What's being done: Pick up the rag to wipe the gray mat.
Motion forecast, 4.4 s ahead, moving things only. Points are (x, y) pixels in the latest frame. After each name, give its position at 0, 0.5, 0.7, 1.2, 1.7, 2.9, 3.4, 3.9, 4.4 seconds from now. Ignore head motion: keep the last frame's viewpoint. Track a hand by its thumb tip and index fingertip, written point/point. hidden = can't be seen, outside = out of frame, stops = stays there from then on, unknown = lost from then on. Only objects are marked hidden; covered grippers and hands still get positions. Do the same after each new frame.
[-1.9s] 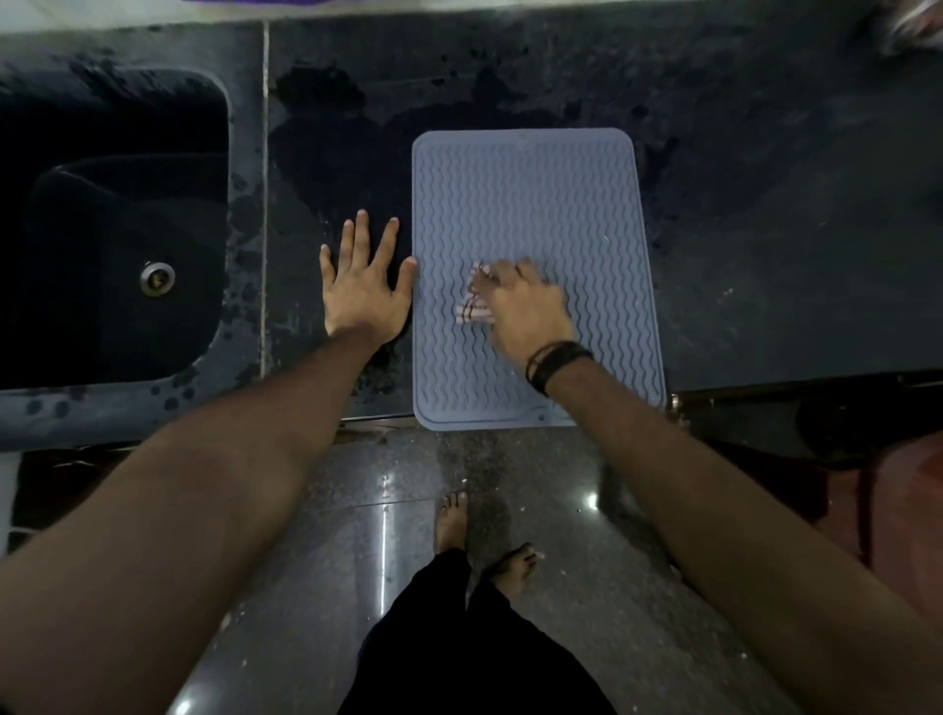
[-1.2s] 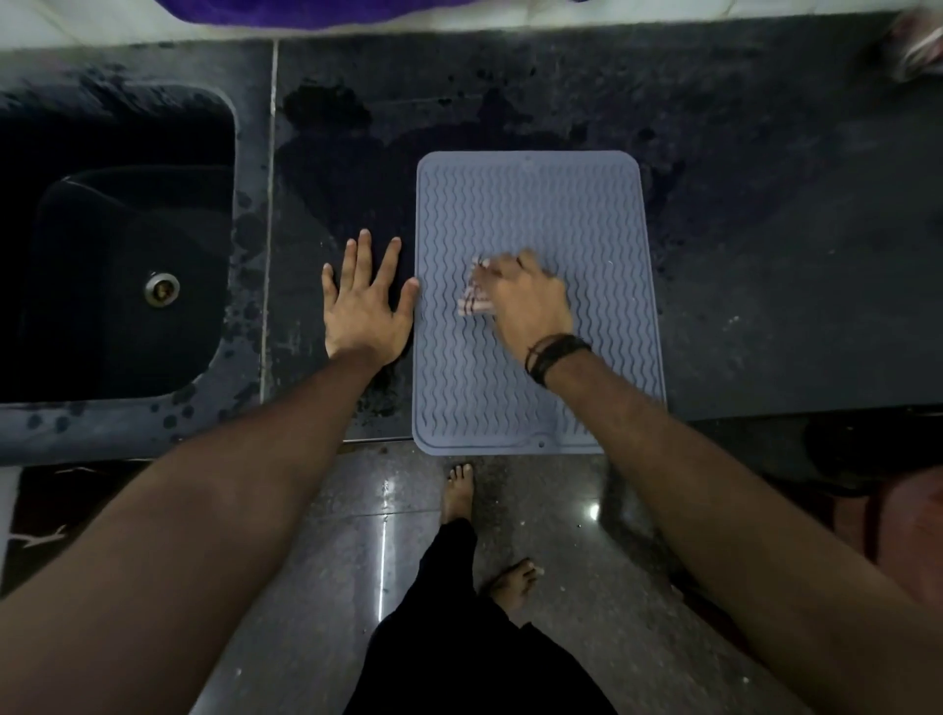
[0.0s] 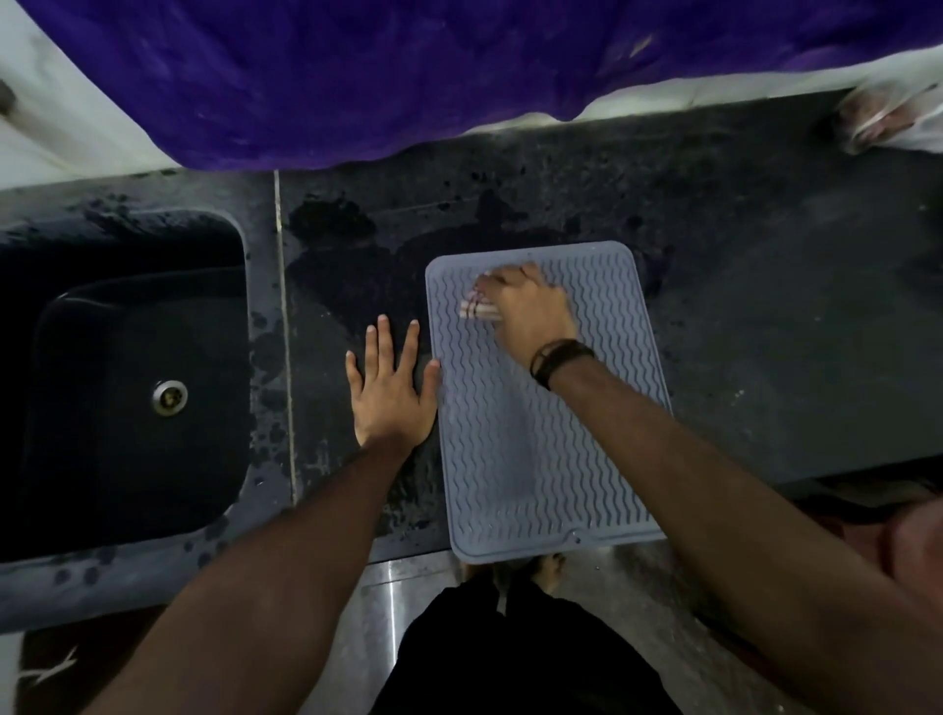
red and white checkered rag: (480, 305) (487, 369) (468, 280) (497, 355) (499, 334) (513, 347) (529, 490) (531, 517) (543, 436)
right hand: (508, 320)/(485, 281) (514, 378)/(487, 345) (499, 290)/(474, 252) (521, 364)/(492, 329) (524, 348)/(505, 310) (539, 366)/(516, 329) (559, 524)/(540, 479) (560, 536)/(543, 498) (570, 456)/(552, 416)

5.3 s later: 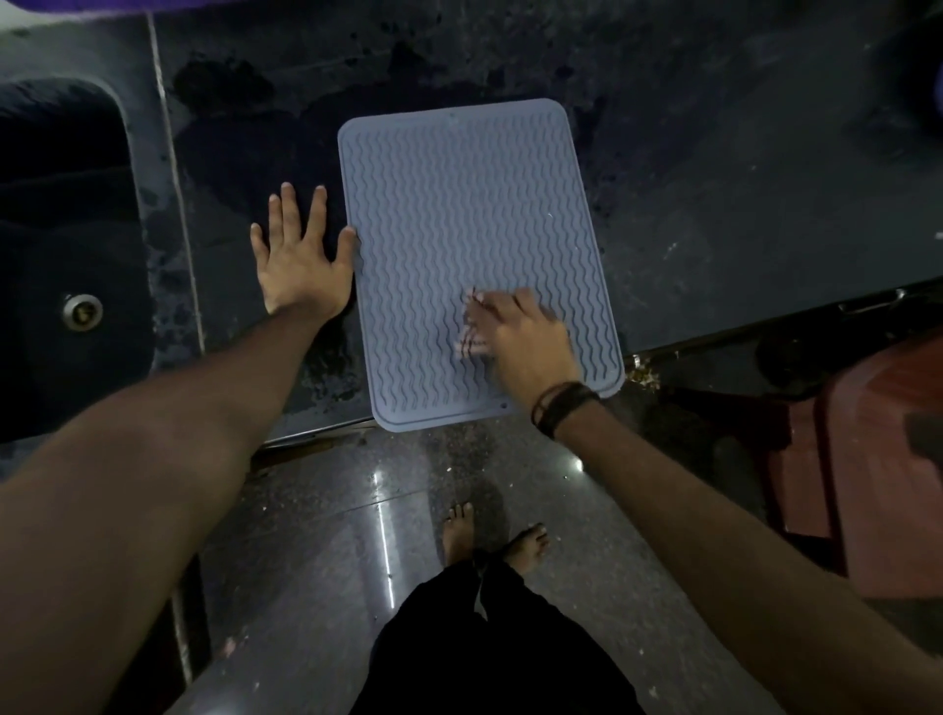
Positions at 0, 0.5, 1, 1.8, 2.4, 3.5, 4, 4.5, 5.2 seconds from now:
red and white checkered rag: (473, 335) (457, 239) (474, 319) (445, 186) (442, 181) (449, 187) (443, 139) (475, 286) (482, 349)
right hand: (503, 351)/(484, 311) (494, 260)/(467, 218) (504, 345)/(482, 306) (474, 204)/(450, 170) (465, 191)/(444, 155) (470, 206)/(458, 164) (470, 143)/(452, 113) (502, 306)/(480, 267) (506, 364)/(489, 321)

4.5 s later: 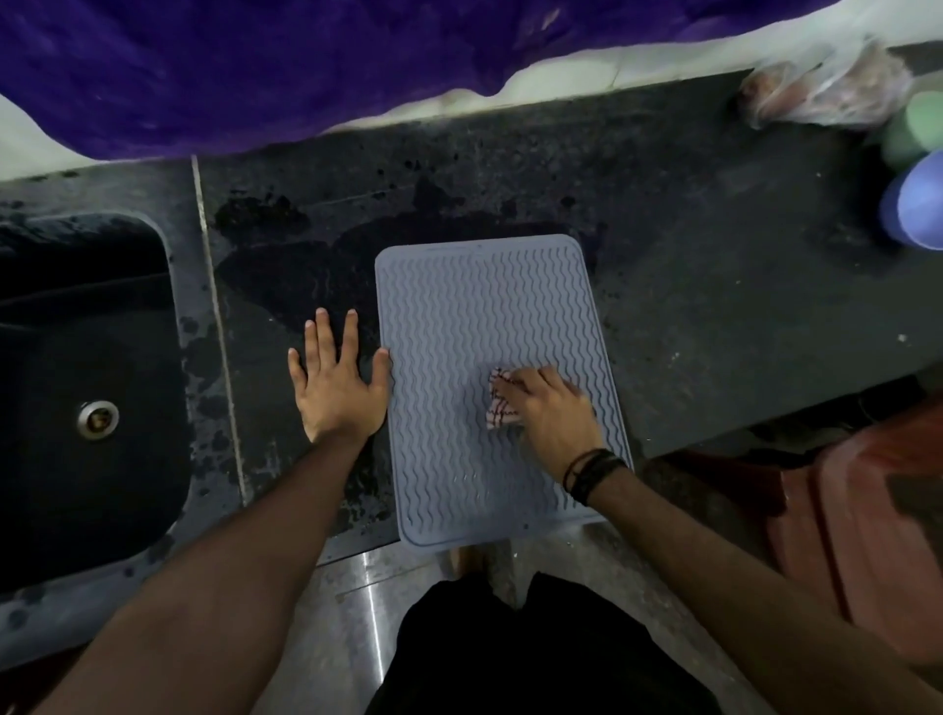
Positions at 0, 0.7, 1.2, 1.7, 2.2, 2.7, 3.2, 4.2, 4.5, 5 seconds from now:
red and white checkered rag: (502, 404) (513, 466) (513, 433) (557, 512) (553, 525) (567, 413) (560, 501) (566, 510) (602, 414) (536, 354)
right hand: (529, 422)/(507, 386) (536, 480)/(519, 438) (543, 450)/(524, 418) (579, 515)/(554, 484) (585, 531)/(554, 494) (586, 441)/(574, 393) (591, 510)/(561, 478) (595, 517)/(563, 482) (598, 431)/(595, 395) (544, 353)/(543, 336)

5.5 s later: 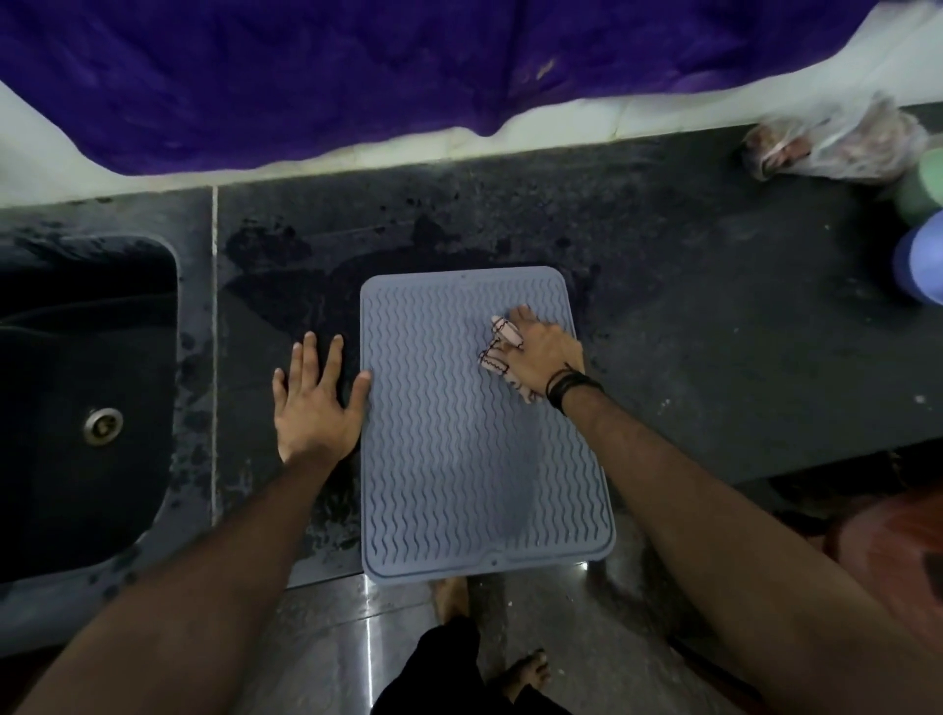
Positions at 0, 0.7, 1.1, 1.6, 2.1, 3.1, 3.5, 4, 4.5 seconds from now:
red and white checkered rag: (502, 351) (492, 264) (461, 304) (482, 291) (499, 291) (501, 331) (494, 348) (500, 395) (548, 521)
right hand: (494, 344)/(507, 316) (512, 284)/(505, 246) (492, 315)/(471, 284) (510, 298)/(483, 269) (530, 297)/(496, 265) (528, 345)/(504, 307) (526, 367)/(499, 330) (534, 426)/(505, 380) (575, 537)/(551, 491)

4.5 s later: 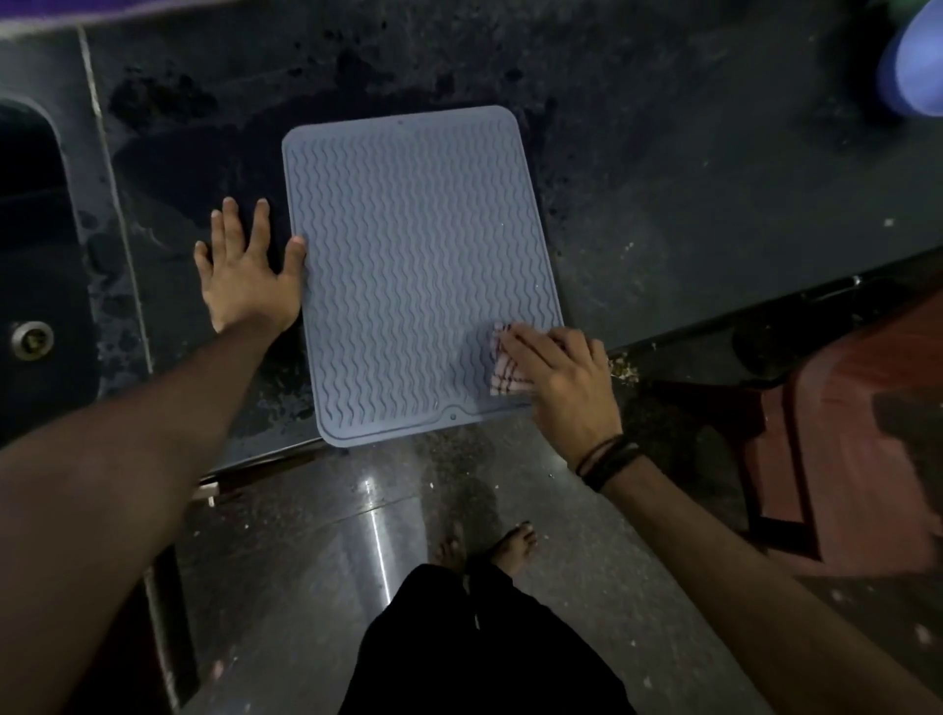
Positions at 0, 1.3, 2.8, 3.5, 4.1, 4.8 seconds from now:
red and white checkered rag: (508, 367) (556, 362) (530, 360) (506, 316) (500, 369) (518, 419)
right hand: (536, 379)/(509, 337) (574, 364)/(543, 342) (544, 362)/(512, 343) (546, 339)/(513, 292) (528, 382)/(501, 350) (534, 421)/(505, 405)

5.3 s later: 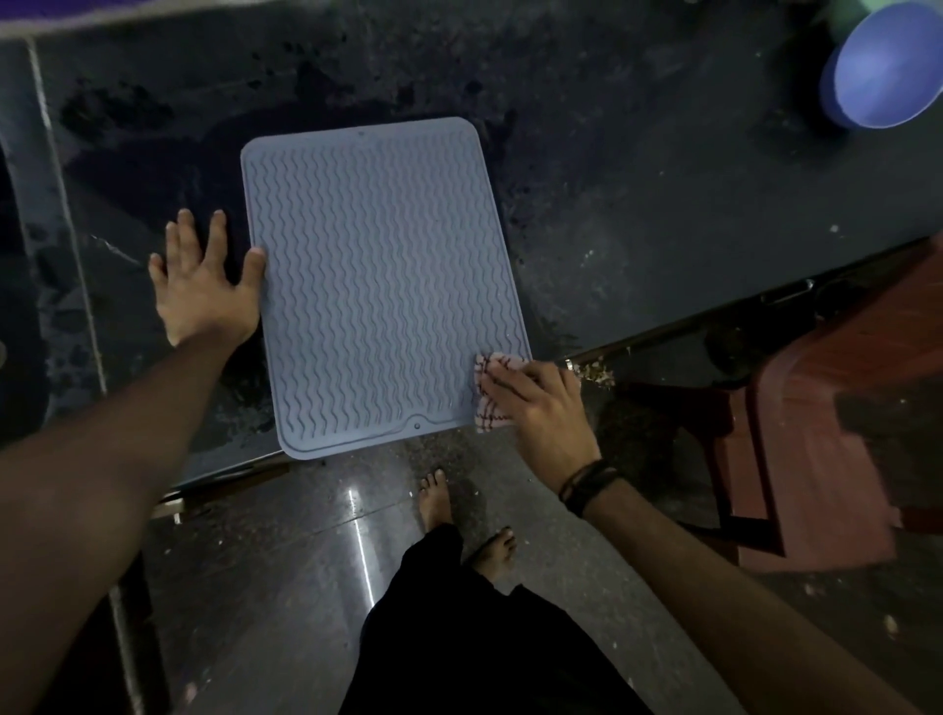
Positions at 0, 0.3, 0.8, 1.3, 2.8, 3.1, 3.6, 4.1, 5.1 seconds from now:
red and white checkered rag: (495, 395) (502, 348) (491, 349) (468, 370) (418, 306) (385, 159) (396, 206) (394, 204) (431, 267)
right hand: (519, 408)/(491, 379) (531, 364)/(502, 326) (518, 369)/(494, 326) (497, 391)/(471, 351) (447, 309)/(424, 291) (421, 177)/(392, 146) (428, 215)/(399, 184) (430, 217)/(400, 184) (463, 283)/(435, 252)

